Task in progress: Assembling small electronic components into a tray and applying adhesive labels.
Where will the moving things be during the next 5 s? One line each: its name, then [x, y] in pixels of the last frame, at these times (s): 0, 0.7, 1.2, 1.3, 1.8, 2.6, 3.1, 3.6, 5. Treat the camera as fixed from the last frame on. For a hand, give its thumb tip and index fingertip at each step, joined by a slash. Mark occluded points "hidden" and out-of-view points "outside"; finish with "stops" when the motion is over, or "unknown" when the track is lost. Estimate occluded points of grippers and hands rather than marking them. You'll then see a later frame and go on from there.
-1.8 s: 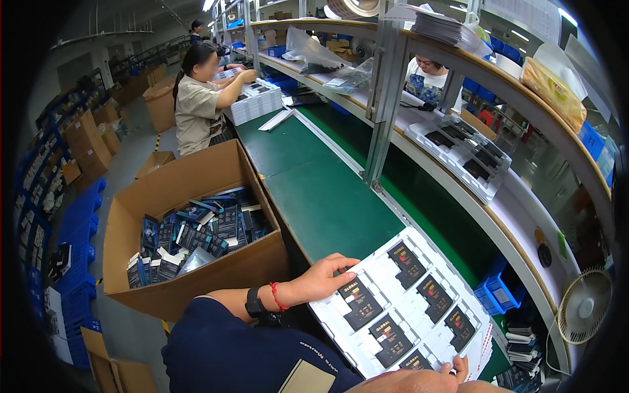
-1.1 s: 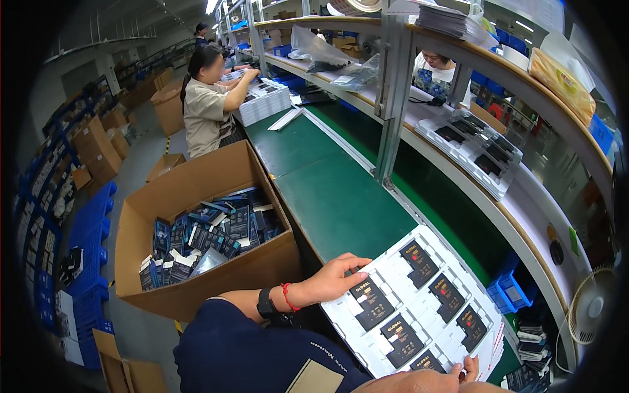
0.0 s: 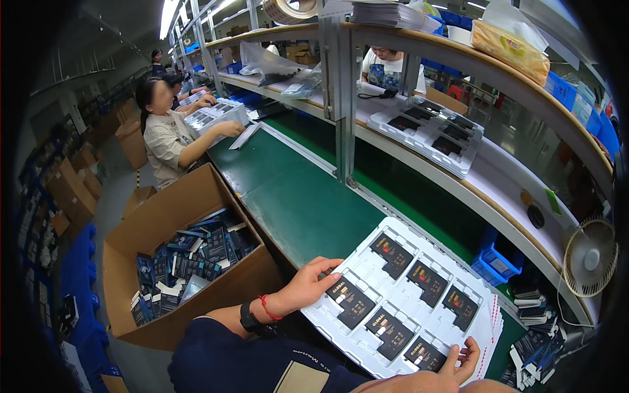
white plastic tray of batteries: [401, 305] [398, 302] [396, 299] [403, 296] [412, 308] [434, 211] [414, 126] [430, 128] [430, 128]
empty white sticker backing sheet: [485, 334] [485, 334] [485, 334] [485, 334] [485, 334] [485, 334] [485, 334] [485, 334] [513, 339]
left hand: [337, 276]/[344, 263] [345, 269]/[354, 262] [350, 261]/[350, 261] [354, 258]/[352, 257] [369, 261]/[388, 263] [355, 190]/[371, 176] [401, 128]/[395, 120] [425, 162]/[421, 138] [430, 166]/[441, 140]
right hand: [454, 351]/[469, 341] [465, 351]/[473, 342] [476, 354]/[478, 344] [476, 356]/[478, 345] [471, 383]/[497, 353] [445, 342]/[453, 325] [412, 350]/[423, 337] [411, 353]/[419, 342] [481, 353]/[483, 352]

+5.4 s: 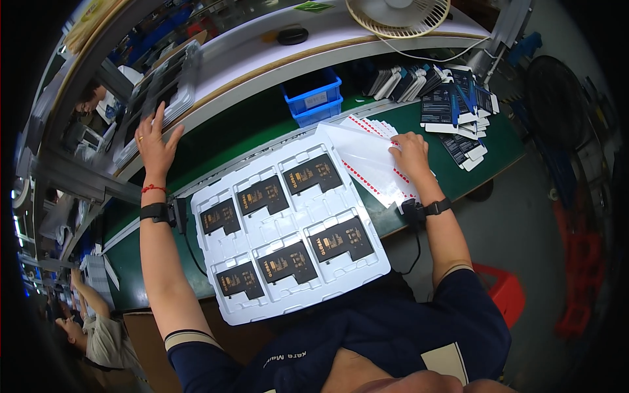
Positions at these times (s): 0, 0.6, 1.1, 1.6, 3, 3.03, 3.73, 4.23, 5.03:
black phone battery: [220, 217] [220, 217] [227, 215] [211, 207] hidden hidden [222, 222] stops
empty white sticker backing sheet: [366, 155] [356, 167] stops
small red-tabbed sticker: hidden hidden hidden [197, 198] hidden hidden [209, 221] [209, 221] [244, 179]
left hand: [179, 126]/[164, 103] [203, 215]/[200, 200] [221, 224]/[220, 212] [209, 210]/[205, 208] [208, 215]/[206, 209] [207, 217]/[205, 211] [215, 242]/[199, 214] [216, 233]/[204, 211] [259, 214]/[257, 196]
right hand: [392, 150]/[393, 141] [398, 143]/[398, 142] [403, 126]/[405, 126] [206, 177]/[206, 175] [215, 209]/[216, 205] [215, 210]/[216, 206] [392, 154]/[396, 147] [400, 149]/[400, 149] [416, 125]/[416, 124]

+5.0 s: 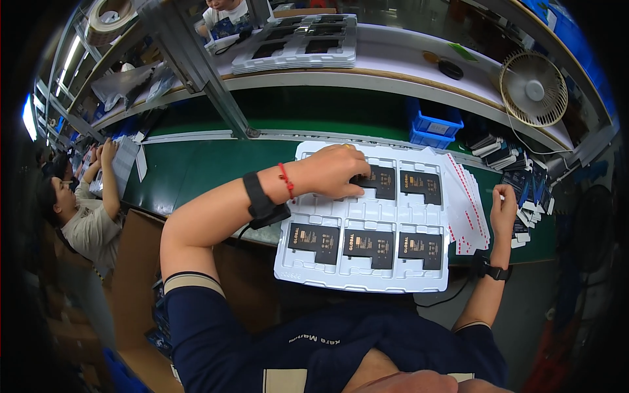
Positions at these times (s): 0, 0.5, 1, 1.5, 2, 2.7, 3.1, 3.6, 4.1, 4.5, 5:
black phone battery: [377, 181] [383, 176] [369, 162] [369, 162] [366, 160] [375, 180] stops
empty white sticker backing sheet: [458, 201] [458, 201] [458, 201] [458, 201] [458, 201] [446, 190] [540, 216] hidden hidden hidden hidden
white sheet with red stickers: hidden hidden hidden hidden hidden hidden [460, 201] [460, 201] [460, 201] [460, 201] [464, 187]
small red-tabbed sticker: [382, 156] [422, 148] [368, 146] [368, 147] [349, 156] [320, 172] [320, 172] [320, 172] hidden hidden hidden
left hand: [357, 192]/[362, 176] [365, 180]/[363, 174] [358, 162]/[354, 159] [359, 162]/[357, 159] [359, 163]/[359, 159] [302, 238]/[308, 199] [299, 253]/[295, 219] [297, 256]/[291, 224] [318, 254]/[313, 227] [323, 250]/[317, 227] [324, 248]/[318, 228]
right hand: [496, 191]/[496, 191] [422, 154]/[421, 145] [369, 152]/[366, 141] [368, 154]/[367, 140] [368, 162]/[371, 160] [451, 209]/[464, 200] [524, 251]/[520, 249] [466, 273]/[462, 276] [518, 258]/[522, 261] [460, 218]/[483, 207] [469, 210]/[484, 201]

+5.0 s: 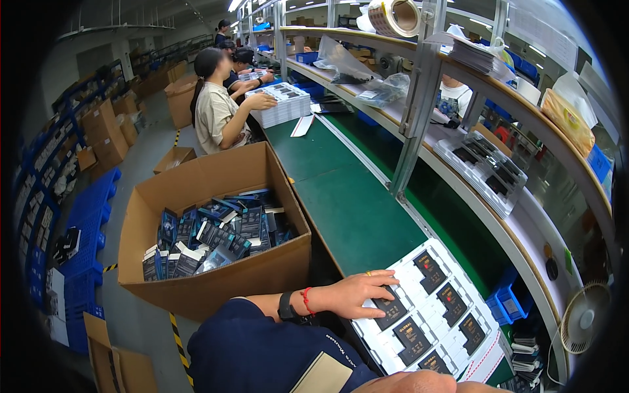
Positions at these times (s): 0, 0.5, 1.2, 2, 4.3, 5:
white sheet with red stickers: [486, 362] [481, 366] [422, 292] [423, 287] [419, 314] [418, 311]
left hand: [381, 314]/[390, 299] [382, 314]/[394, 295] [401, 284]/[411, 276] [410, 286]/[415, 281] [409, 291]/[411, 289] [408, 284]/[410, 281]
right hand: [469, 383]/[484, 386] outside [459, 327]/[480, 303] [418, 298]/[426, 278] [422, 310]/[437, 292] [429, 309]/[442, 292]

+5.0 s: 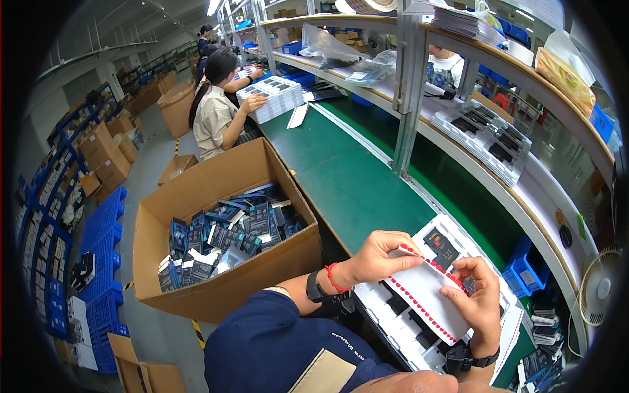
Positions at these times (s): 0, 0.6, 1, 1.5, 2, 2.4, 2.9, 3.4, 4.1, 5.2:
white sheet with red stickers: [430, 293] [429, 292] [429, 288] [430, 283] [431, 270] [432, 265] [431, 263] [431, 258] [430, 257] hidden
left hand: [418, 264]/[421, 261] [415, 260]/[418, 257] [413, 257]/[413, 254] [409, 252]/[411, 251] [403, 239]/[406, 244] [402, 232]/[405, 239] [397, 227]/[402, 234] [392, 224]/[398, 228] [386, 219]/[391, 220] unknown
right hand: [443, 288]/[455, 270] [445, 288]/[457, 269] [448, 288]/[461, 269] [453, 287]/[467, 271] [471, 276]/[485, 261] [478, 267]/[494, 254] [481, 269]/[498, 258] [485, 266]/[501, 260] [482, 267]/[499, 262] unknown

